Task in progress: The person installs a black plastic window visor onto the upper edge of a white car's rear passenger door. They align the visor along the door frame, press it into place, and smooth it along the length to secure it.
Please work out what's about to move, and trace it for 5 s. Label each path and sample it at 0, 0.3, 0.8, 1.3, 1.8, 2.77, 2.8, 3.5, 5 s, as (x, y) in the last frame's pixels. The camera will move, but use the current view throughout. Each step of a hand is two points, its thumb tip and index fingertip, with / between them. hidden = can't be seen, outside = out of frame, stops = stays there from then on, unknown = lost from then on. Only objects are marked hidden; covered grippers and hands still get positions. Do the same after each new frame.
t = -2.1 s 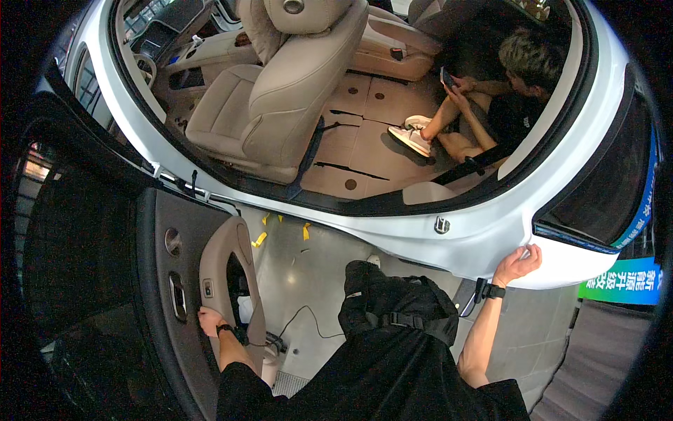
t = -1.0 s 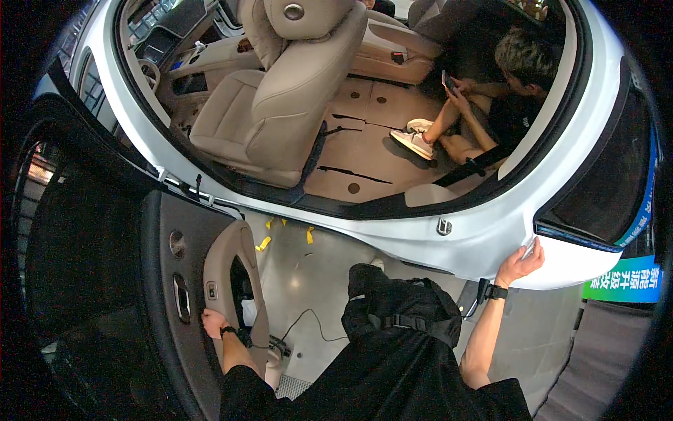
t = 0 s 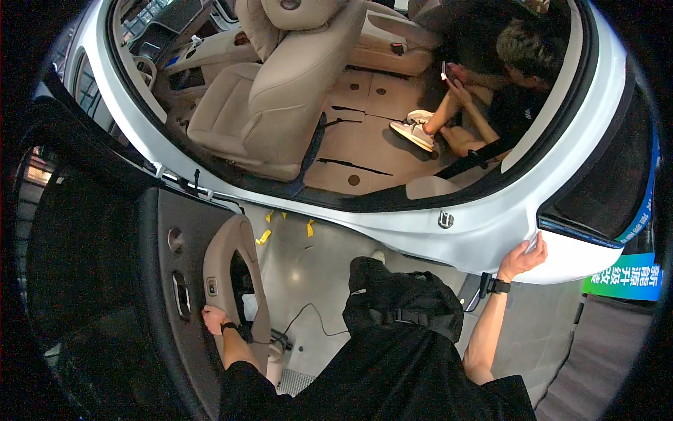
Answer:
right hand: (528, 240)/(541, 232) (528, 240)/(541, 231) (529, 240)/(542, 230) (530, 241)/(544, 230) (529, 240)/(543, 230) (529, 240)/(542, 228) (529, 240)/(542, 228) (529, 240)/(543, 230) (523, 243)/(527, 243)

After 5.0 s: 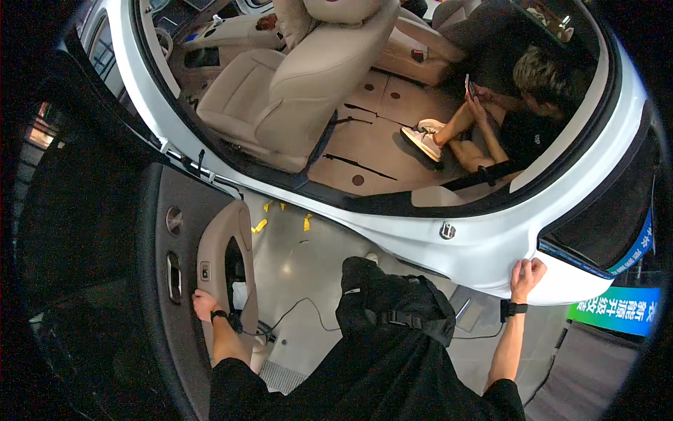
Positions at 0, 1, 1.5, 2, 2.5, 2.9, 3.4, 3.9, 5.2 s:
left hand: (197, 290)/(197, 294) (194, 293)/(197, 297) (194, 292)/(196, 296) (195, 292)/(197, 296) (195, 291)/(197, 296) (195, 292)/(199, 297) (196, 291)/(200, 295) (196, 291)/(201, 296) (220, 277)/(206, 268)
right hand: (520, 262)/(524, 263) (519, 262)/(522, 265) (520, 263)/(523, 265) (521, 261)/(523, 265) (521, 261)/(522, 266) (523, 261)/(524, 265) (524, 261)/(526, 264) (525, 261)/(528, 262) (548, 237)/(553, 234)

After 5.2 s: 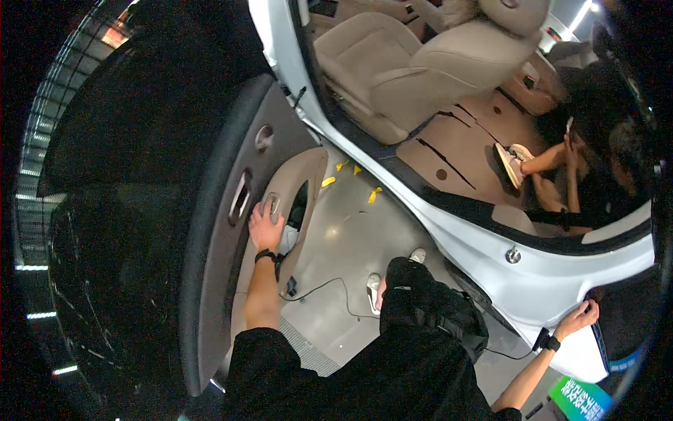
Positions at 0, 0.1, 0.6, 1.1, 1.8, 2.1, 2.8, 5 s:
left hand: (280, 215)/(269, 200) (282, 212)/(272, 198) (284, 210)/(273, 199) (284, 209)/(272, 197) (283, 221)/(273, 199) (284, 222)/(272, 198) (286, 222)/(274, 198) (297, 214)/(282, 194)

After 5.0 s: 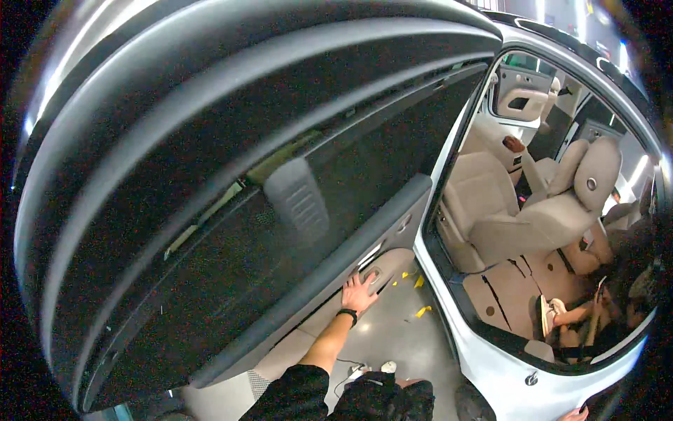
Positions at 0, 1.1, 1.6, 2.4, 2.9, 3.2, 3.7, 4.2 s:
black mesh window sunshade with pull tab: (294, 232) (294, 232) (294, 232) (294, 232) (257, 276) (244, 288) (239, 290) (265, 296)
left hand: (375, 294)/(372, 272) (376, 289)/(374, 268) (376, 291)/(373, 269) (398, 271)/(403, 264) (364, 201)/(357, 163) (383, 178)/(390, 167) (403, 167)/(399, 157) (392, 204)/(400, 186)

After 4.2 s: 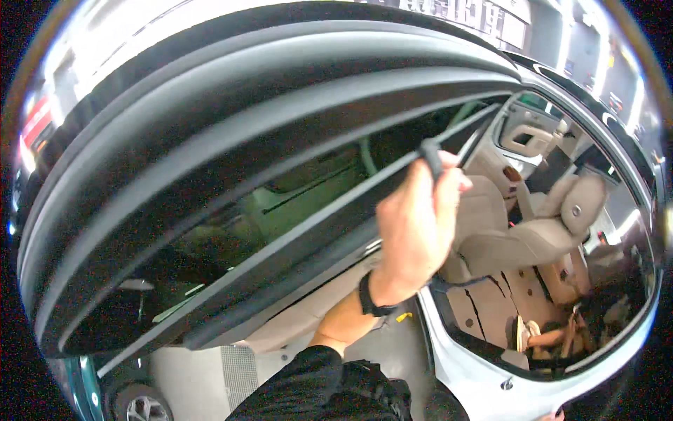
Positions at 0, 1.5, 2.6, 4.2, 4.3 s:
black mesh window sunshade with pull tab: (321, 240) (319, 270) (314, 273) (305, 249) (306, 249)
left hand: (448, 173)/(451, 165) (353, 279)/(358, 281) (341, 266)/(349, 269) (324, 234)/(335, 237) (325, 234)/(337, 238)

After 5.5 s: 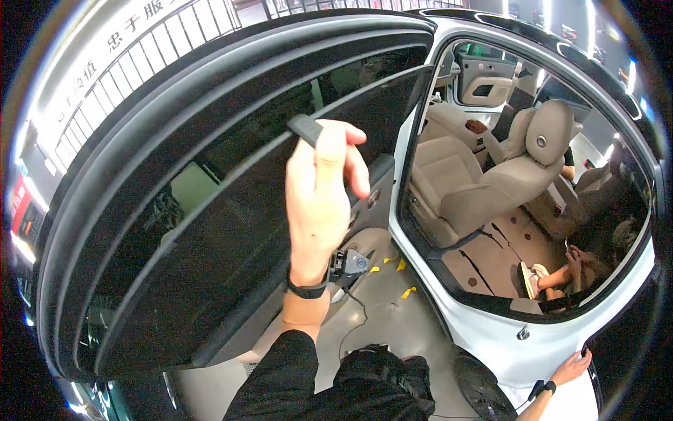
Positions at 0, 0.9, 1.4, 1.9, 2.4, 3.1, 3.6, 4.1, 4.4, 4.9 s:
black mesh window sunshade with pull tab: (258, 226) (236, 221) (240, 227) (318, 162) (337, 144) (337, 143) (318, 146) stops
left hand: (333, 127)/(360, 140) (309, 102)/(342, 116) (323, 103)/(349, 126) (261, 130)/(283, 122) (256, 137)/(247, 108) (280, 152)/(243, 118) (273, 173)/(241, 145) (297, 159)/(247, 112) (293, 150)/(247, 104) (305, 177)/(253, 142)

